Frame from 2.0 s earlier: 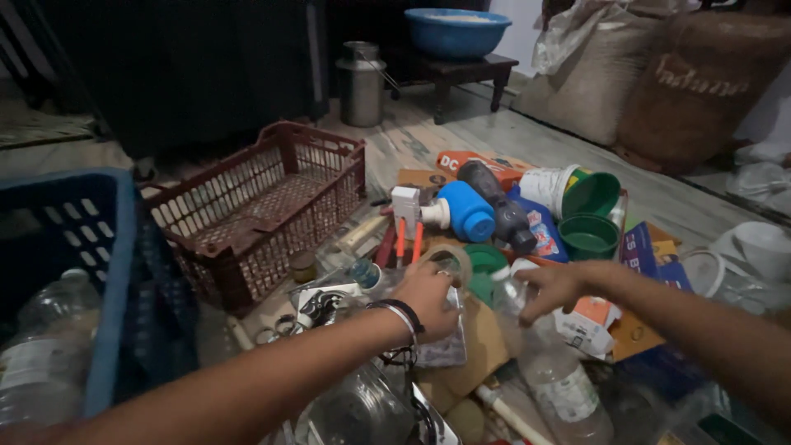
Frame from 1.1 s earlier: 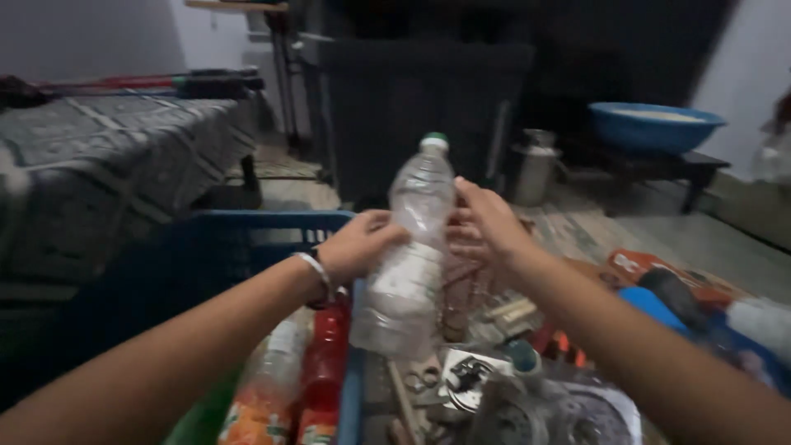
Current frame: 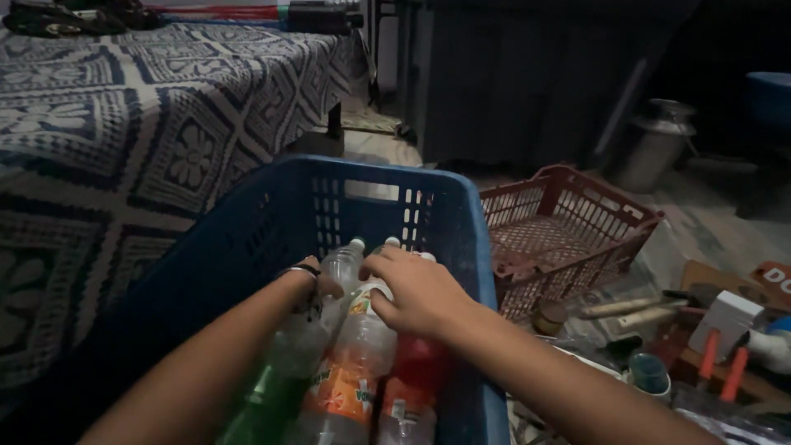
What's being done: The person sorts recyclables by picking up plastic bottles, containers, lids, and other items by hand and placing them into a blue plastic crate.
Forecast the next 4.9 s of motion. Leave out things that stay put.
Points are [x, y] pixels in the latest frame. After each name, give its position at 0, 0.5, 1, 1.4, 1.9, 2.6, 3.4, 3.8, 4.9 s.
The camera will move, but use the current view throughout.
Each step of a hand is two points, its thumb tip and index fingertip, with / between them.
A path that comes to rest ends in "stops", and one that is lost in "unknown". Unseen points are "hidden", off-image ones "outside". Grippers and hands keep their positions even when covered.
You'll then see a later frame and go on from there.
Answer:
clear jar with red lid: hidden hidden hidden hidden outside outside outside [771, 258] [297, 242]
clear bottle with yellow and white label: [370, 311] [371, 322] [408, 306] [408, 306] [408, 306] [408, 306] [408, 306] [408, 306] [384, 317]
left hand: [341, 294]/[316, 272] [340, 252]/[327, 235] [628, 274]/[633, 228] outside outside outside outside [744, 268]/[651, 206] [327, 257]/[301, 214]
right hand: [376, 297]/[367, 274] [377, 286]/[367, 271] [649, 274]/[646, 241] outside outside outside outside outside/[695, 277] [374, 301]/[355, 245]

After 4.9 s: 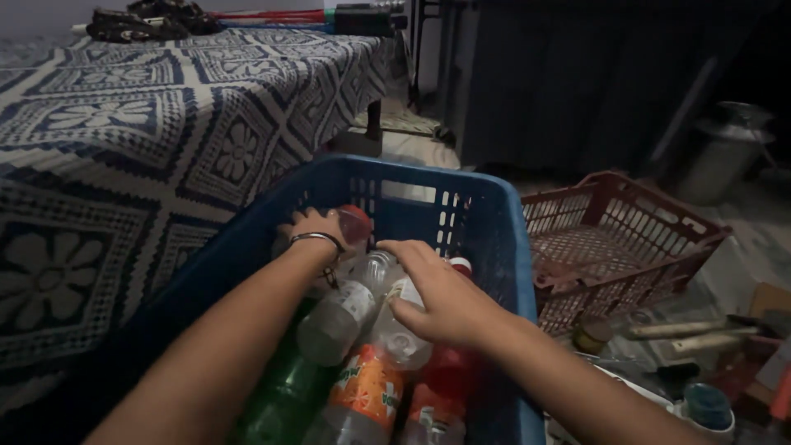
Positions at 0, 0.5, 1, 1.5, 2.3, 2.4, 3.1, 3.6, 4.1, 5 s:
clear bottle with green cap and white label: [346, 307] [346, 307] [346, 307] [349, 319] [372, 323] [374, 322] [365, 298] [371, 311] stops
clear jar with red lid: [324, 237] [328, 255] [330, 256] [318, 254] [327, 251] [328, 247] [325, 253] stops
clear bottle with yellow and white label: [405, 319] [407, 319] [406, 313] [403, 314] [419, 287] [421, 287] [410, 308] [420, 308] stops
left hand: [354, 254]/[331, 210] [299, 280]/[359, 240] [294, 278]/[352, 258] [332, 315]/[356, 295] [344, 287]/[360, 262] [357, 276]/[359, 256] [377, 328]/[393, 288] [501, 208]/[508, 184] outside unknown
right hand: [394, 302]/[379, 243] [398, 315]/[381, 259] [401, 327]/[382, 271] [401, 335]/[381, 283] [414, 340]/[392, 291] [416, 336]/[394, 288] [435, 355]/[410, 315] [517, 277]/[501, 251] outside unknown

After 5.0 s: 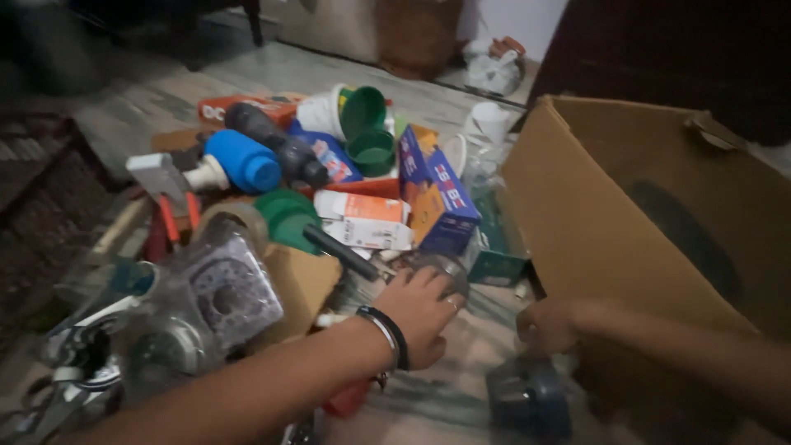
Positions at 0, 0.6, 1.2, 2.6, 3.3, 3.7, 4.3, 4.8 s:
black slotted plastic cup: [529, 398] [496, 361] [167, 250] outside outside stops
dark grey plastic bottle: [277, 143] [277, 143] [277, 143] [277, 143] [277, 143] [277, 143] [277, 143] [261, 133]
left hand: [436, 343]/[457, 301] [403, 324]/[420, 283] [180, 304]/[93, 160] outside unknown
right hand: [530, 358]/[531, 337] [500, 332]/[482, 309] [129, 191]/[113, 152] unknown

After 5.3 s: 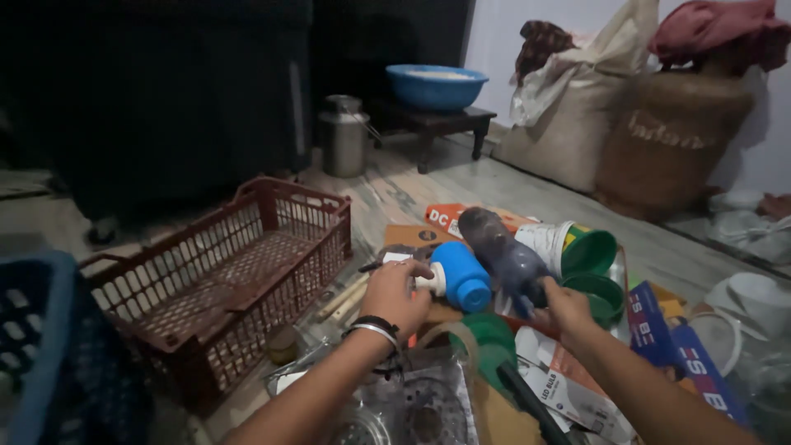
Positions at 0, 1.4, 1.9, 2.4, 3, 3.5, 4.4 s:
dark grey plastic bottle: [504, 257] outside outside outside hidden hidden hidden
left hand: [423, 289]/[428, 277] outside outside outside outside [271, 401]/[281, 349] [391, 307]/[385, 281]
right hand: [543, 280]/[536, 292] outside unknown

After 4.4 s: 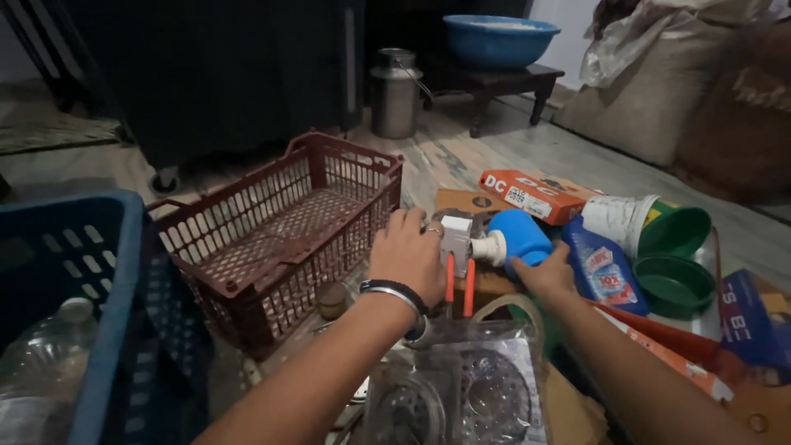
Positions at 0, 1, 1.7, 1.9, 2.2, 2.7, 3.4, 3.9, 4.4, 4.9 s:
blue plastic bottle: [520, 241] [477, 217] hidden hidden outside outside hidden hidden hidden hidden
left hand: [441, 260]/[436, 232] [414, 290]/[418, 220] outside outside outside outside outside [255, 352]/[259, 323] [579, 330]/[579, 323] outside/[681, 429]
right hand: [512, 262]/[560, 244] [540, 177]/[550, 170] outside outside outside outside outside [367, 345]/[353, 322] [671, 362]/[659, 350] outside

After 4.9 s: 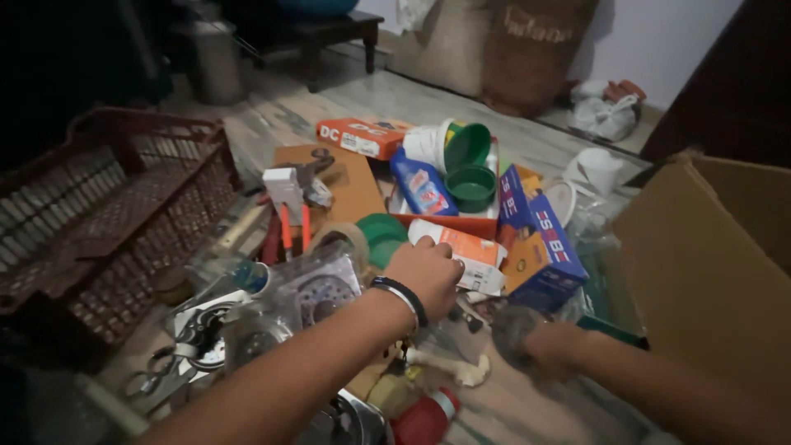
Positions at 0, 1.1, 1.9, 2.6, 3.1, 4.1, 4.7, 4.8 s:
round clear plastic lid: [517, 334] [439, 295] hidden outside outside outside hidden hidden
white plastic tap: [451, 366] [451, 366] [451, 366] [451, 366] [451, 366] [451, 366] [430, 363] [434, 364]
left hand: [447, 291]/[447, 279] [356, 310]/[359, 293] outside outside outside outside/[102, 423] [338, 408]/[356, 407] [344, 405]/[362, 402]
right hand: [543, 377]/[536, 362] [443, 267]/[447, 259] outside outside outside [258, 406]/[249, 406] [456, 391]/[453, 381] [456, 392]/[455, 383]

